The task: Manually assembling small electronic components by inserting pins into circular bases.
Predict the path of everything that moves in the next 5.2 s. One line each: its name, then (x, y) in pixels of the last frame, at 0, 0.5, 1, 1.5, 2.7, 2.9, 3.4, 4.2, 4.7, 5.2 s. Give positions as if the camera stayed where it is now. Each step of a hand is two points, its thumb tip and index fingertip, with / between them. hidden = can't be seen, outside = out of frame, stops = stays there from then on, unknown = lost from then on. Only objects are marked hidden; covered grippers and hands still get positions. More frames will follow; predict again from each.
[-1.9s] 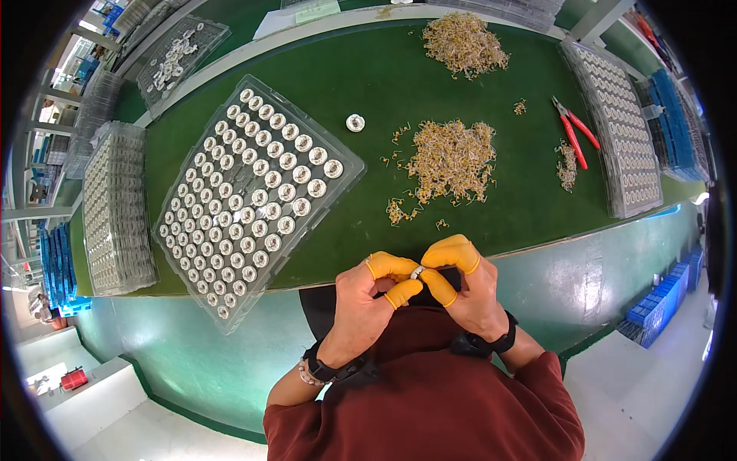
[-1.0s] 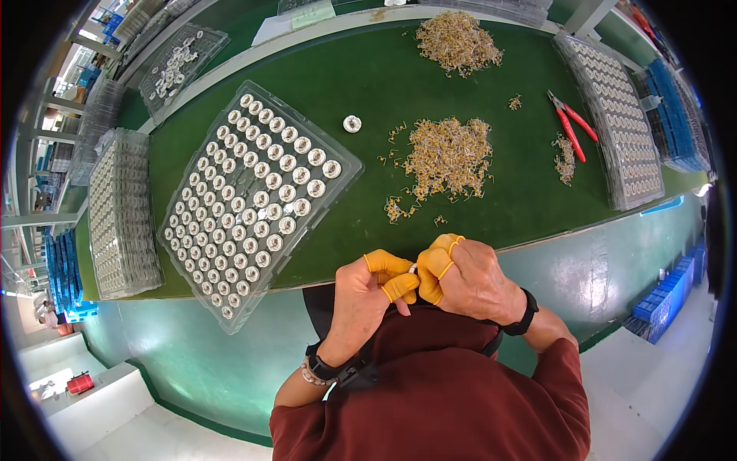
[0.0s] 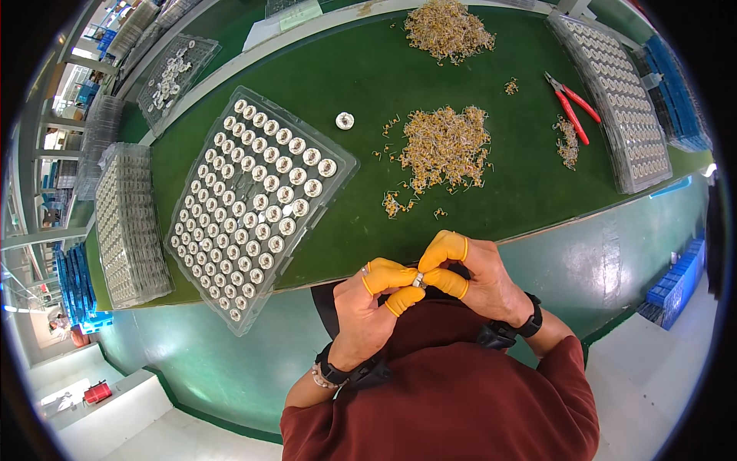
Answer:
white circular base: (418, 280) (412, 270) (249, 212) (246, 176) (234, 188) stops
white circular base: (260, 202) (260, 202) (260, 202) (260, 202) (327, 228) (372, 237) (388, 279) (390, 283) (401, 278) (368, 262)
left hand: (422, 292)/(414, 274) (405, 277)/(404, 261) (252, 218)/(248, 209) (243, 176)/(235, 175) (325, 228)/(318, 216) (367, 243)/(368, 227) (390, 283)/(393, 270) (388, 290)/(387, 272) (403, 288)/(394, 264) (369, 261)/(373, 242)
right hand: (424, 279)/(428, 264) (443, 259)/(443, 246) (454, 217)/(459, 208) (461, 213)/(463, 205) (448, 193)/(456, 191) (442, 207)/(443, 204) (402, 265)/(402, 253) (400, 275)/(402, 268) (410, 278)/(415, 264) (442, 229)/(450, 215)

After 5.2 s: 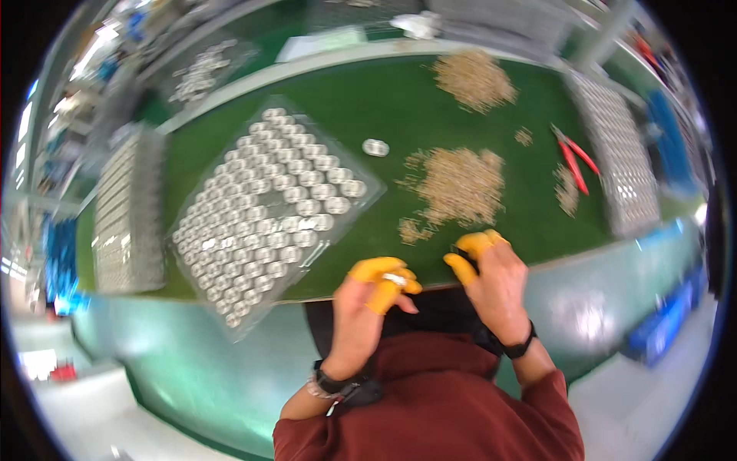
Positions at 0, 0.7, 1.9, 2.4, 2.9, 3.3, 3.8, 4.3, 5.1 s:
white circular base: (395, 279) (432, 270) (438, 279) (420, 294) (424, 301) (422, 297) (423, 297) (278, 236) (289, 195)
left hand: (395, 278)/(400, 262) (427, 267)/(428, 257) (438, 279)/(435, 273) (419, 294)/(422, 287) (420, 305)/(422, 293) (419, 304)/(420, 291) (419, 306)/(419, 293) (277, 238)/(272, 228) (295, 203)/(288, 196)
right hand: (461, 261)/(471, 249) (471, 240)/(476, 237) (446, 272)/(449, 269) (433, 286)/(436, 279) (433, 294)/(441, 287) (429, 293)/(437, 289) (432, 296)/(438, 280) (453, 239)/(461, 236) (469, 251)/(468, 239)

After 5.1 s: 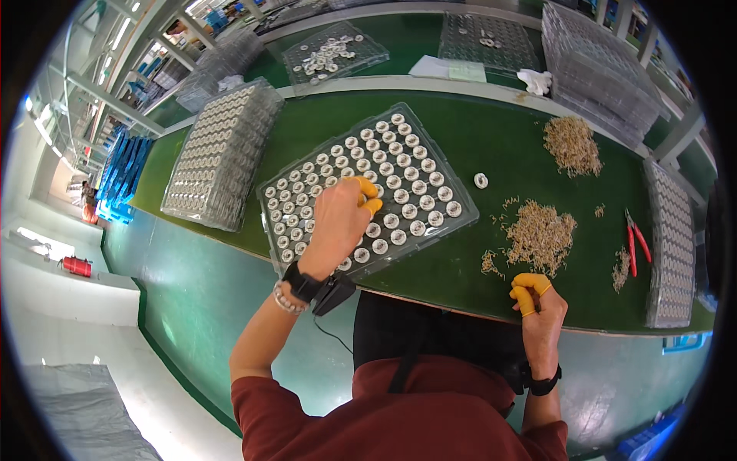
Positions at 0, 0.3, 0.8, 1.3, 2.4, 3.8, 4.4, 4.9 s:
white circular base: (371, 216) (369, 215) (467, 309) (472, 315) (451, 299) (476, 317) stops
left hand: (374, 202)/(369, 194) (371, 219)/(371, 211) (463, 311)/(467, 297) (468, 317)/(473, 304) (451, 300)/(458, 284) (471, 322)/(475, 311) (471, 323)/(475, 312) (470, 329)/(473, 315)
right hand: (516, 290)/(518, 279) (509, 289)/(513, 280) (499, 307)/(500, 296) (487, 310)/(491, 303) (488, 302)/(497, 289) (487, 313)/(488, 302) (483, 316)/(489, 308) (477, 324)/(487, 312)

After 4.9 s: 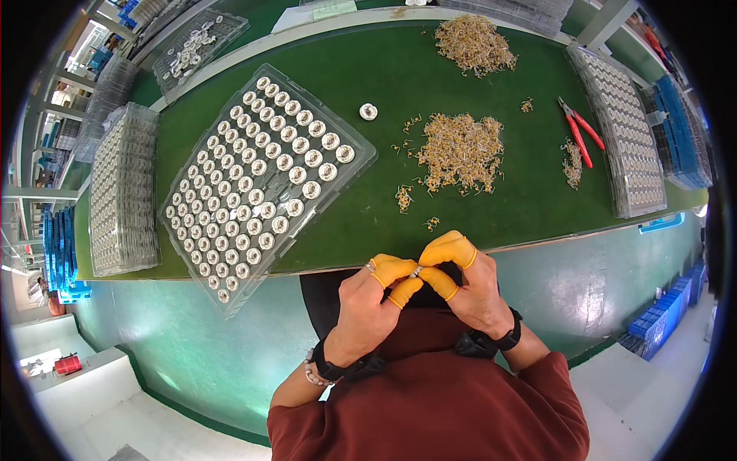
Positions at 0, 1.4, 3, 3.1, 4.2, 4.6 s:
white circular base: (416, 272) (256, 178) (261, 188) stops
white circular base: (294, 207) (294, 207) (406, 266) (406, 266) (380, 253) (390, 254)
left hand: (416, 280)/(412, 264) (270, 180)/(262, 176) (401, 275)/(400, 258) (401, 275)/(399, 258) (374, 255)/(382, 234) (385, 254)/(392, 233)
right hand: (422, 272)/(425, 258) (461, 217)/(459, 206) (415, 262)/(416, 253) (415, 261)/(416, 253) (461, 237)/(468, 223) (463, 231)/(467, 216)

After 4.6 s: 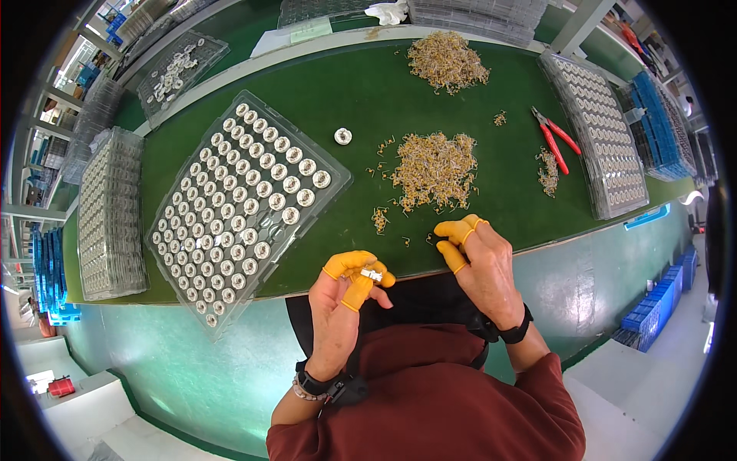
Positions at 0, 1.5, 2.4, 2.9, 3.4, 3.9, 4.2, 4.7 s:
white circular base: (371, 274) (403, 291) (275, 237) (259, 218) (254, 226) (248, 235) stops
white circular base: (261, 250) (261, 250) hidden hidden (273, 252) (377, 278) (391, 284) (382, 290)
left hand: (365, 275)/(371, 254) (403, 302)/(399, 283) (276, 241)/(270, 231) (263, 217)/(252, 217) (273, 251)/(262, 245) (377, 283)/(371, 267) (392, 288)/(388, 274) (385, 297)/(383, 281)
right hand: (442, 247)/(444, 232) (410, 290)/(416, 278) (419, 246)/(423, 237) (420, 257)/(422, 246) (426, 258)/(429, 253) (401, 276)/(404, 269) (405, 275)/(409, 269) (396, 283)/(398, 274)

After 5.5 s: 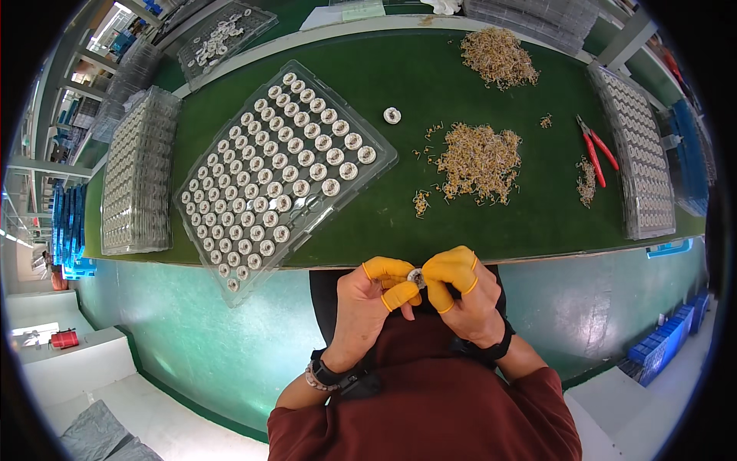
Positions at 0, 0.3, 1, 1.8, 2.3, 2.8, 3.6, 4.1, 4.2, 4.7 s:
white circular base: (416, 277) (412, 280) (386, 257) (396, 264) (416, 269) (421, 270) (429, 273) (435, 273) (436, 273) (442, 281)
left hand: (412, 285)/(413, 269) (412, 287)/(411, 269) (381, 262)/(387, 241) (393, 266)/(402, 247) (410, 271)/(416, 256) (415, 277)/(418, 257) (422, 282)/(424, 264) (429, 282)/(430, 263) (430, 281)/(432, 263) (436, 288)/(438, 272)
right hand: (428, 272)/(431, 266) (422, 281)/(424, 269) (430, 232)/(435, 219) (471, 230)/(474, 215) (466, 231)/(474, 219) (509, 234)/(513, 220) (505, 234)/(509, 221) (494, 237)/(501, 232) (493, 239)/(500, 234) (448, 275)/(453, 266)

